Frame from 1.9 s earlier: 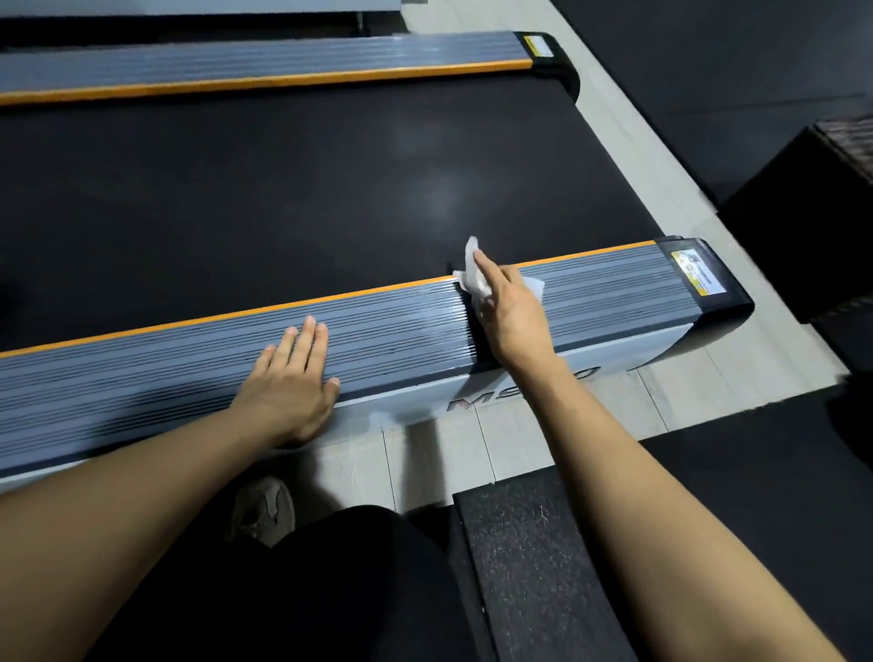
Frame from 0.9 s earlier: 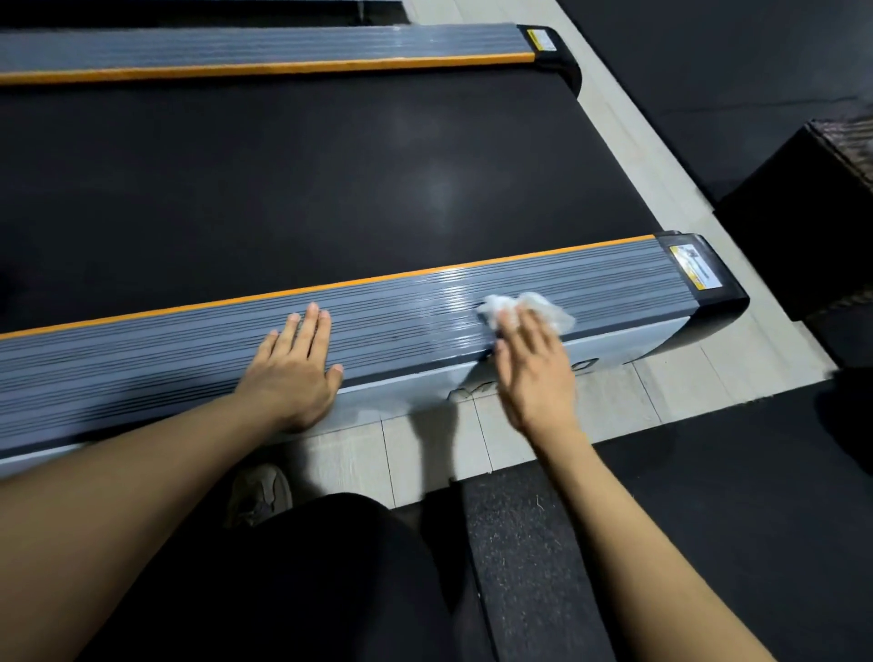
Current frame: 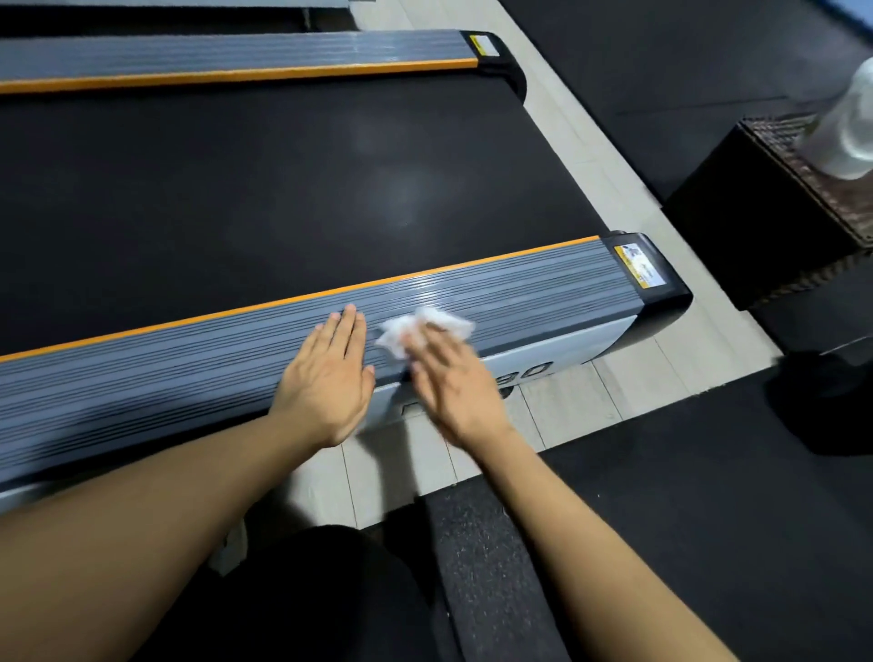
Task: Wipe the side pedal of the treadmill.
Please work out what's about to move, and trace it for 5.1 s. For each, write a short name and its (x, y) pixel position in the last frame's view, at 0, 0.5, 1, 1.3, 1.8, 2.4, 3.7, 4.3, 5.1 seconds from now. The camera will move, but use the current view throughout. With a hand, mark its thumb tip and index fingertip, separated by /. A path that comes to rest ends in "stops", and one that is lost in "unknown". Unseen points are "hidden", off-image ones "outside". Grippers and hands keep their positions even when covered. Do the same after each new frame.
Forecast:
crumpled white wipe: (424, 328) (454, 278) (511, 250) (395, 299) (534, 306) (436, 336) (607, 240) (578, 259) (615, 268)
left hand: (371, 357)/(357, 308) (372, 364)/(351, 313) (372, 364)/(352, 312) (371, 365)/(352, 317) (372, 358)/(357, 308) (374, 369)/(361, 321) (537, 314)/(538, 275) (531, 308)/(539, 273) (573, 277)/(573, 266)
right hand: (419, 360)/(412, 332) (445, 311)/(438, 286) (497, 270)/(486, 252) (391, 333)/(386, 310) (506, 339)/(512, 318) (428, 378)/(423, 339) (584, 256)/(586, 240) (569, 285)/(556, 272) (626, 296)/(610, 277)

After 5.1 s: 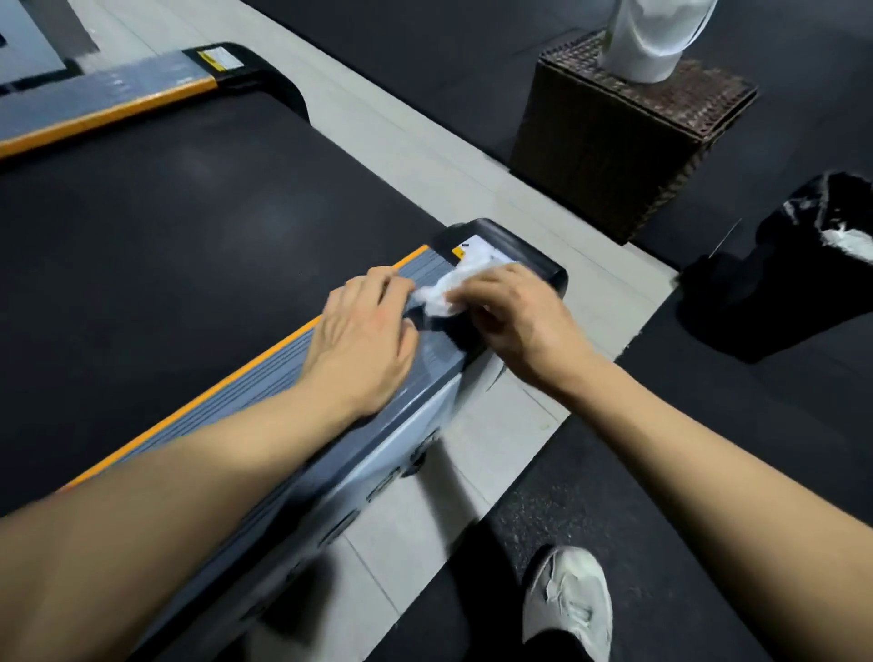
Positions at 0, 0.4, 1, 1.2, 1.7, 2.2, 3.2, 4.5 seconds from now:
crumpled white wipe: (453, 284) (480, 232) (441, 219) (439, 220) (475, 228) (536, 241) (550, 344) (546, 260)
left hand: (401, 322)/(402, 302) (428, 297)/(431, 272) (434, 293)/(432, 268) (435, 294)/(435, 269) (436, 296)/(433, 270) (431, 294)/(433, 269) (488, 300)/(492, 272) (491, 278)/(494, 266)
right hand: (482, 314)/(452, 298) (501, 259)/(484, 245) (467, 217)/(457, 228) (465, 226)/(458, 237) (496, 265)/(463, 255) (549, 281)/(525, 260) (523, 335)/(533, 331) (541, 291)/(525, 267)

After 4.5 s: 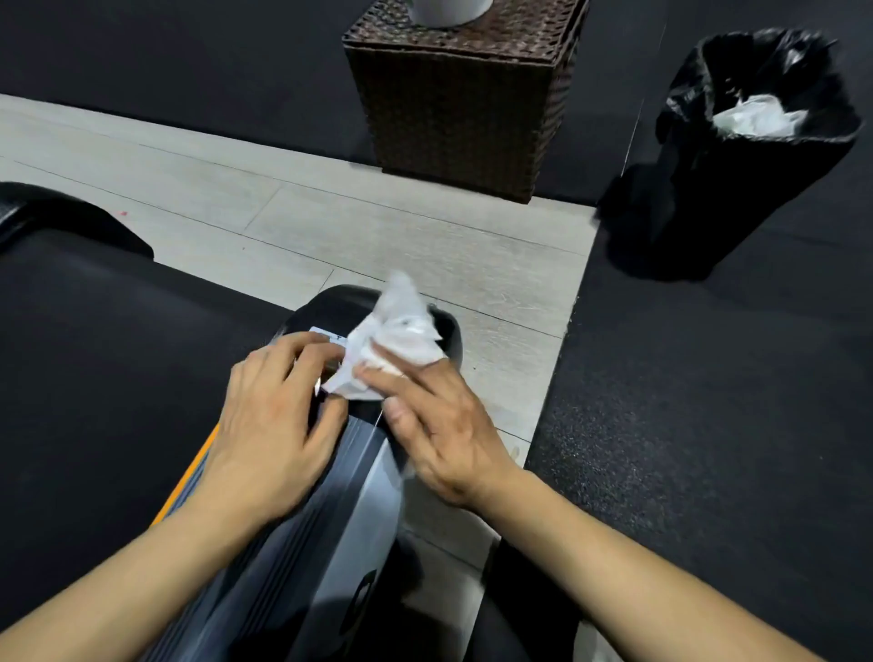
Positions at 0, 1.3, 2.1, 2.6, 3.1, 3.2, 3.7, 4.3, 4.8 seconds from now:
crumpled white wipe: (391, 338) (409, 272) (310, 272) (335, 277) (357, 283) (374, 278) (351, 268) (429, 292) (409, 311)
left hand: (334, 392)/(341, 363) (351, 332)/(360, 307) (342, 337)/(349, 337) (341, 333)/(346, 339) (342, 333)/(349, 339) (339, 334)/(347, 340) (341, 333)/(342, 349) (341, 337)/(344, 345) (343, 333)/(344, 340)
right hand: (397, 386)/(374, 354) (426, 284)/(398, 287) (334, 285)/(311, 301) (359, 301)/(373, 308) (372, 288)/(344, 293) (390, 295)/(386, 314) (361, 288)/(342, 290) (445, 332)/(413, 301) (439, 357)/(402, 327)

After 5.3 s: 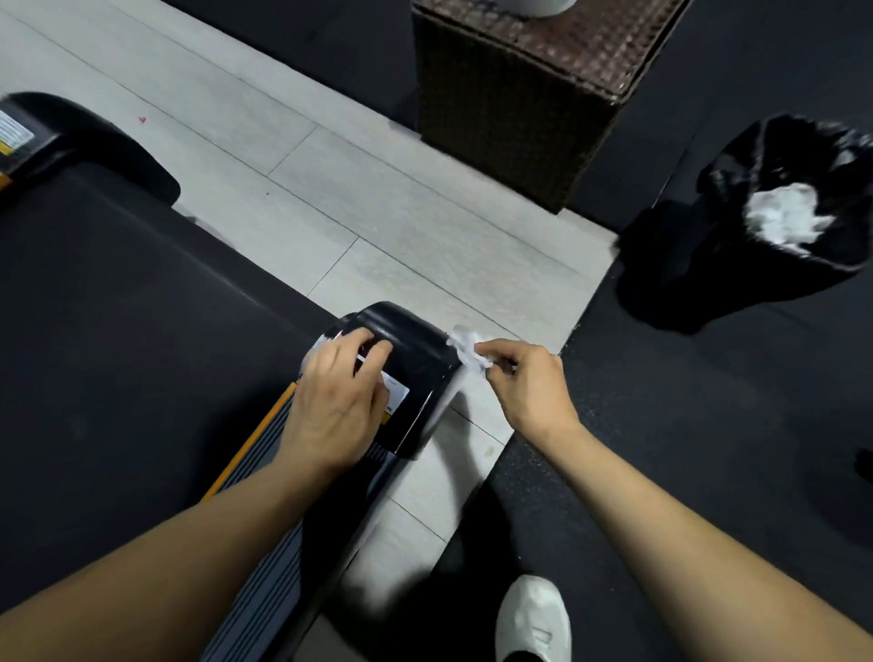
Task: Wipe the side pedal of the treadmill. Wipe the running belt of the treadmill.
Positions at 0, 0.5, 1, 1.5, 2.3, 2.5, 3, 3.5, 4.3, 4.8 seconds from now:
crumpled white wipe: (471, 349) outside hidden hidden hidden hidden hidden hidden hidden hidden
left hand: (370, 380)/(377, 352) (451, 516)/(439, 400) unknown
right hand: (495, 367)/(476, 349) outside/(869, 330) unknown

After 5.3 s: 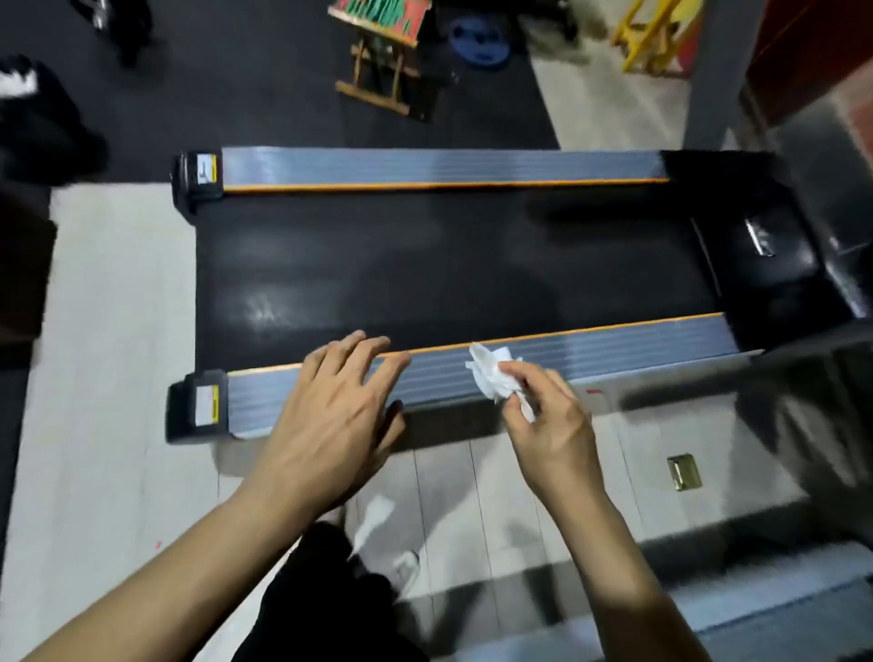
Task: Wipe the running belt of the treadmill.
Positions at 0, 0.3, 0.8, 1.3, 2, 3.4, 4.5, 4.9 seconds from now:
crumpled white wipe: (494, 373) (463, 353) (513, 361) (610, 358) (686, 330) (726, 317) (723, 327) (721, 329)
left hand: (399, 407)/(397, 365) (417, 393)/(414, 369) (479, 386)/(475, 366) (581, 370)/(575, 355) (665, 355)/(663, 342) (666, 355)/(661, 340) (660, 360)/(658, 339) (659, 360)/(657, 339)
right hand: (513, 401)/(501, 371) (476, 370)/(468, 349) (522, 374)/(517, 357) (616, 368)/(612, 355) (691, 341)/(689, 329) (722, 329)/(713, 324) (721, 338)/(714, 328) (726, 335)/(720, 330)

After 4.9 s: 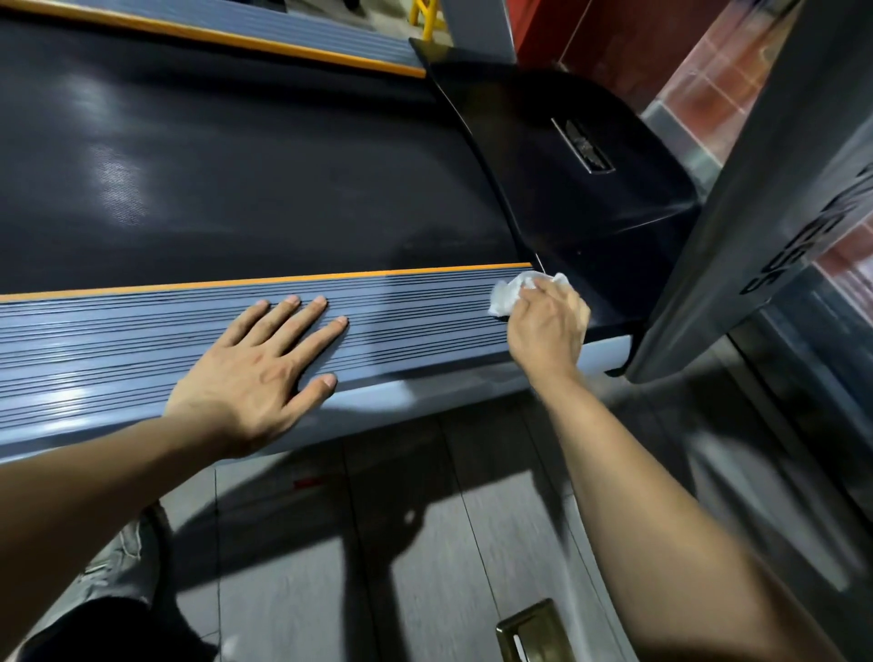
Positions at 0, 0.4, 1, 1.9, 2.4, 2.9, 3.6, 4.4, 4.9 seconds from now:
crumpled white wipe: (521, 291) (525, 292) (476, 305) (556, 325) (558, 323) (453, 313) (275, 280) (345, 307) (360, 321)
left hand: (331, 372)/(337, 316) (330, 372)/(337, 315) (330, 373)/(337, 316) (331, 373)/(336, 314) (330, 374)/(336, 315) (295, 375)/(305, 316) (168, 374)/(164, 313) (167, 374)/(151, 307) (110, 413)/(117, 332)
right hand: (529, 299)/(523, 297) (529, 307)/(516, 290) (478, 327)/(466, 297) (550, 354)/(547, 319) (560, 366)/(549, 316) (450, 338)/(446, 309) (295, 313)/(276, 277) (344, 349)/(346, 312) (359, 367)/(354, 318)

